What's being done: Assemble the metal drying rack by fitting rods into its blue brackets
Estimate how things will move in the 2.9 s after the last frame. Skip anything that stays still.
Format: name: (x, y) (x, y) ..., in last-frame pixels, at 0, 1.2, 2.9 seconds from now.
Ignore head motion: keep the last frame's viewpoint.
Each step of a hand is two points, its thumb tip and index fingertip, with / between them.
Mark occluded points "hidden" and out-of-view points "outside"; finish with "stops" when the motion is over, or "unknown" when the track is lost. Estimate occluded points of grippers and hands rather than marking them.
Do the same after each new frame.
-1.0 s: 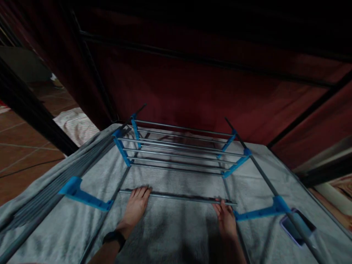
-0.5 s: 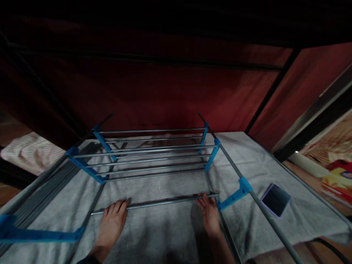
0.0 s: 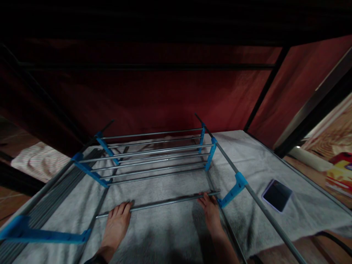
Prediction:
left hand: (126, 212)/(131, 205) (125, 214)/(132, 206) (120, 212)/(124, 206)

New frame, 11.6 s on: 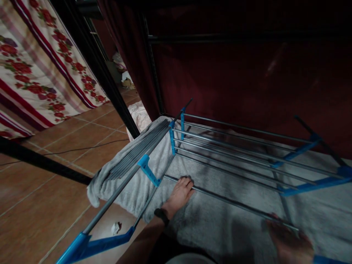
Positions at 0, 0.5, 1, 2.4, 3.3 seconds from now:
gray metal rod: (220, 197) (217, 194) (209, 194) (203, 191) (202, 191)
left hand: (194, 191)/(194, 188) (169, 173)/(169, 164) (167, 169)/(167, 166) (168, 171)/(171, 167) (167, 170)/(168, 165)
right hand: (298, 227)/(285, 217) (234, 203)/(232, 198) (181, 162)/(178, 153) (179, 156)/(176, 155) unknown

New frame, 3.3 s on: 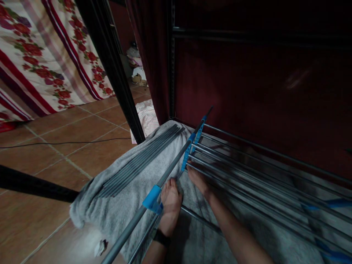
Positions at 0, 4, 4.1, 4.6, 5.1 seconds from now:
gray metal rod: (217, 229) (230, 239) (235, 239) (221, 227) (231, 229)
left hand: (173, 190)/(175, 182) (174, 184)/(174, 179) (174, 184)/(175, 179) (196, 210)/(200, 204) (208, 221)/(209, 218)

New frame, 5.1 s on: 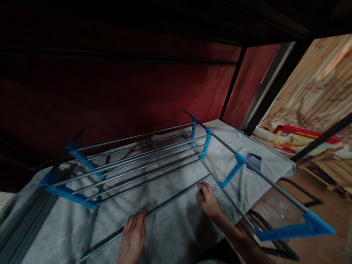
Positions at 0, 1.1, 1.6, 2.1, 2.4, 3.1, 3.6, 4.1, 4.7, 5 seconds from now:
gray metal rod: (164, 203) (181, 191) (183, 191) (185, 191) (183, 193) (183, 191) (183, 193) (182, 192) (162, 213) (169, 208)
left hand: (145, 221)/(148, 216) (176, 184)/(180, 177) (199, 164)/(202, 159) (200, 162)/(203, 158) (199, 161)/(203, 159) (199, 160)/(203, 160) (199, 160)/(203, 157) (194, 165)/(197, 159) (168, 205)/(171, 194) (162, 223)/(167, 208)
right hand: (203, 195)/(197, 187) (209, 175)/(208, 169) (210, 173)/(207, 172) (210, 172)/(207, 172) (210, 172)/(207, 172) (210, 171)/(207, 172) (210, 171)/(207, 172) (211, 171)/(208, 172) (201, 183)/(197, 177) (201, 185)/(195, 181)

